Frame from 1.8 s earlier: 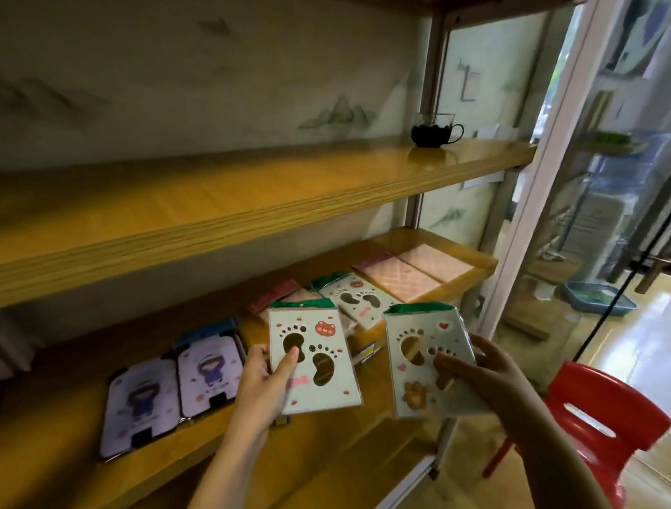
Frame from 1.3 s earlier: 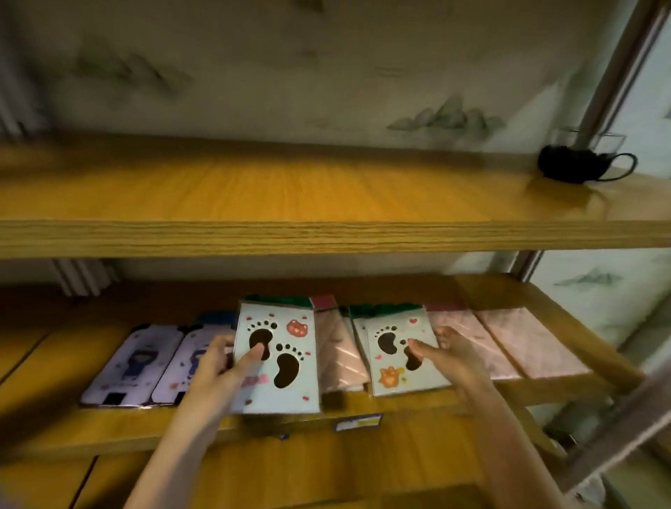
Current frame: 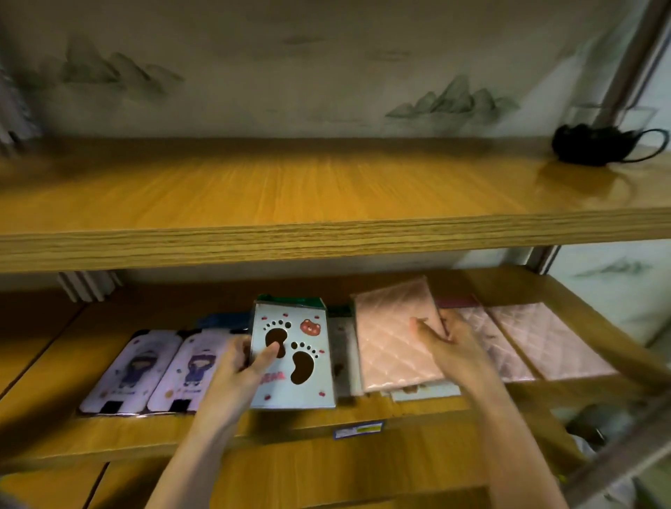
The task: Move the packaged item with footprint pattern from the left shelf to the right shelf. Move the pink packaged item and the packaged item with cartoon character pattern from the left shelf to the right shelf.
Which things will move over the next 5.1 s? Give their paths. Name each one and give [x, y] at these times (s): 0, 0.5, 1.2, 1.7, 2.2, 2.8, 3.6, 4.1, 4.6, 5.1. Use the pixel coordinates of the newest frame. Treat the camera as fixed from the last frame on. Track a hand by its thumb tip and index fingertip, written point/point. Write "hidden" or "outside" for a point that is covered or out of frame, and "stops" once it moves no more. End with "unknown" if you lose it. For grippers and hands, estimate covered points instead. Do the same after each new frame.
footprint packet with red cat face: [291, 354] [319, 355] stops
pink quilted packet: [398, 335] [481, 336] stops
left hand: [278, 343]/[267, 334] [310, 345]/[295, 325] [168, 499]/[156, 483] outside unknown
right hand: [411, 316]/[416, 321] [499, 319]/[498, 320] [331, 370]/[311, 340] outside outside outside outside outside outside outside

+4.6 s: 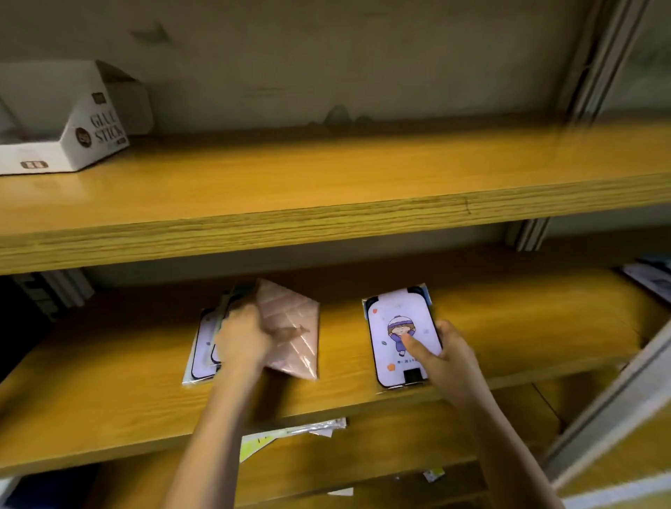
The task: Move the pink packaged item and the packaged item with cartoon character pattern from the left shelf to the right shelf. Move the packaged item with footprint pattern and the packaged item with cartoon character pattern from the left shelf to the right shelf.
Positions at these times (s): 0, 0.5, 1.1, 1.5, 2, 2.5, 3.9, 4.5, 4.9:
pink quilted packet with gold logo: [285, 329] [432, 350] outside outside outside outside outside stops
purple cartoon character packet: [402, 337] [538, 367] outside outside outside hidden [651, 289] stops
left hand: [302, 324]/[258, 307] [441, 335]/[427, 321] outside outside outside outside outside outside outside
right hand: [401, 338]/[412, 330] [573, 364]/[564, 359] outside outside outside outside outside outside outside

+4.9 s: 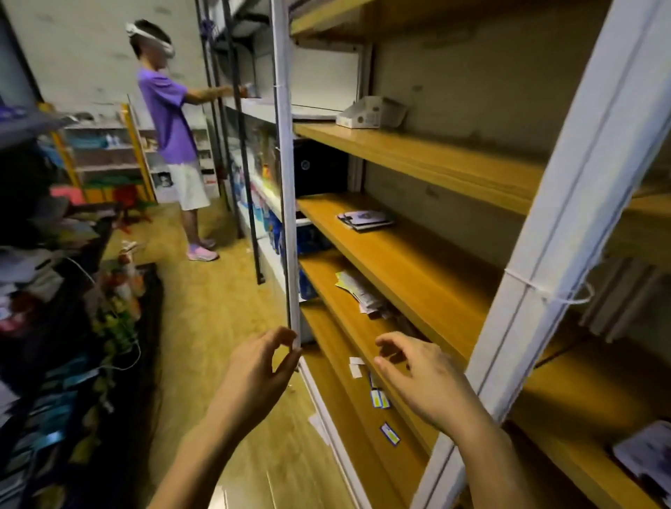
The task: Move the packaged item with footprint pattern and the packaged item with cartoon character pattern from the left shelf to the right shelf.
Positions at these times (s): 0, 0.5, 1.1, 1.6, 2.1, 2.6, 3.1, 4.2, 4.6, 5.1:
purple cartoon character packet: [365, 218] [365, 218] [363, 214] [377, 225] [379, 230] [381, 258] [382, 401] outside outside outside
footprint packet with orange label: hidden hidden hidden [345, 197] [362, 212] [355, 213] [361, 293] outside outside hidden
left hand: [305, 350]/[304, 338] [300, 242]/[300, 236] [316, 208]/[318, 206] [328, 198]/[333, 197] [363, 225]/[372, 212] [357, 217]/[365, 217] [366, 303]/[386, 299] outside/[657, 392] outside outside
right hand: [376, 357]/[370, 334] [340, 241]/[341, 235] [343, 202]/[375, 209] [354, 211]/[392, 210] [357, 208]/[377, 220] [368, 239]/[391, 240] [373, 370]/[426, 377] outside outside unknown

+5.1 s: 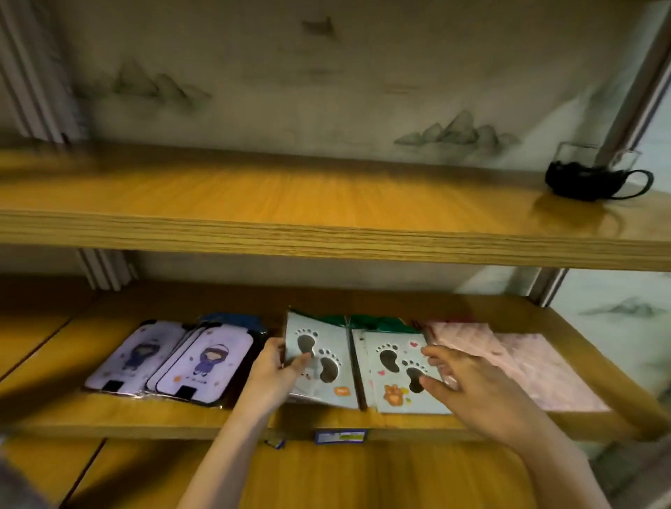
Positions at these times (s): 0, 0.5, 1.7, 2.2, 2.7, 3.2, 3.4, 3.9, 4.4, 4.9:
left hand: [314, 354]/[301, 337] [212, 379]/[208, 351] unknown
right hand: [412, 368]/[413, 336] [299, 371]/[294, 337] outside outside outside outside outside outside outside outside

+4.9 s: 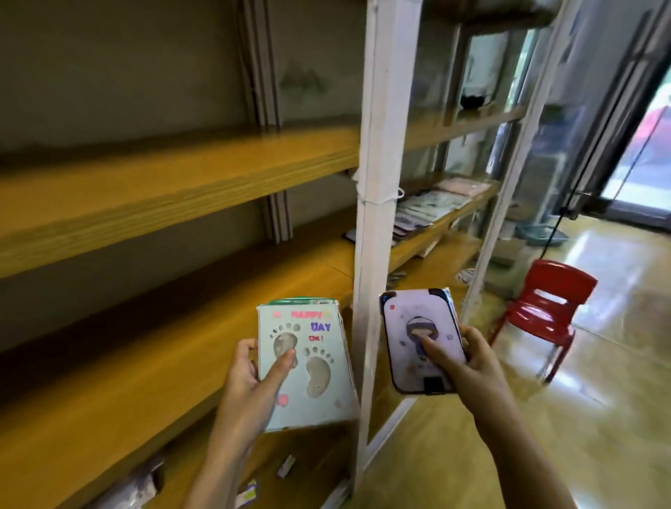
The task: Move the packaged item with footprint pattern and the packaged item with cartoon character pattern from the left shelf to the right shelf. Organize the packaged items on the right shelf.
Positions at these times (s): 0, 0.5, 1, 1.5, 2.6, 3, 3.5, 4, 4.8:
purple cartoon character packet: [421, 341] [534, 276] [486, 228] [415, 210] [417, 212] [417, 212] [417, 212] [412, 215] [378, 229]
Happy Day footprint packet: [304, 363] [473, 293] [439, 243] [401, 210] [433, 202] stops
left hand: [295, 349]/[280, 343] [455, 286]/[438, 285] [429, 239]/[413, 240] [399, 201]/[362, 205] [438, 190]/[426, 187] [425, 208]/[420, 204] [404, 215]/[396, 211] [411, 210]/[389, 206] [383, 230]/[359, 225]
right hand: [422, 338]/[434, 324] [540, 272]/[543, 263] [491, 223]/[490, 218] [424, 203]/[417, 200] [457, 183]/[450, 177] [439, 200]/[429, 193] [427, 206]/[416, 198] [421, 214]/[412, 207] [385, 229]/[376, 216]

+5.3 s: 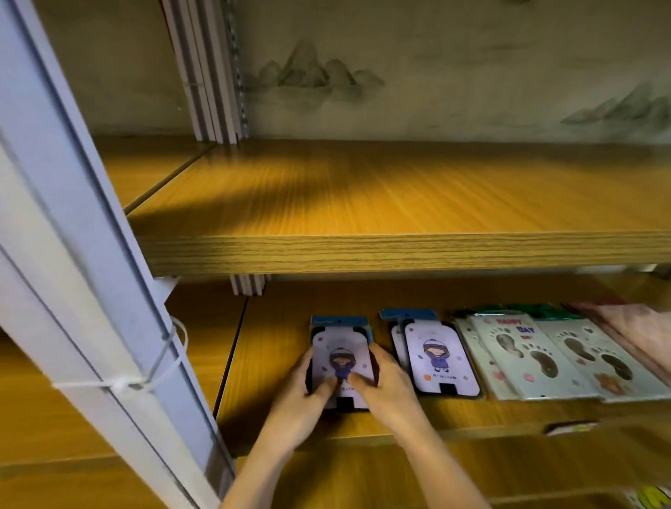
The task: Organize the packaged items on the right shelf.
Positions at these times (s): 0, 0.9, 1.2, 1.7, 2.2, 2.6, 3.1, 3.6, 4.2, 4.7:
purple cartoon character packet: [439, 357] [439, 354] [431, 349] [414, 356] [385, 360] [377, 363] stops
footprint packet with orange label: [524, 345] [524, 345] [524, 345] [524, 345] [524, 345] [524, 345] [524, 345] [545, 349] [533, 350] [508, 351]
purple cartoon character packet: [341, 363] [302, 368] stops
Happy Day footprint packet: [527, 354] [527, 354] [527, 354] [527, 354] [527, 354] [527, 354] [565, 343] [621, 347] [613, 350] [613, 350]
left hand: [338, 371]/[318, 334] [381, 355]/[373, 323] [419, 352]/[404, 320] [403, 362]/[382, 327] [378, 365]/[362, 324] [529, 359]/[489, 332] [577, 348]/[530, 318] [531, 343]/[498, 324] [544, 378]/[482, 328] [508, 369]/[460, 326]
right hand: [344, 371]/[366, 335] [446, 350]/[447, 324] [436, 356]/[442, 327] [421, 371]/[420, 333] [424, 366]/[416, 322] [552, 359]/[552, 333] [600, 363]/[591, 323] [590, 355]/[568, 316] [535, 360]/[535, 317] [507, 368]/[519, 316]

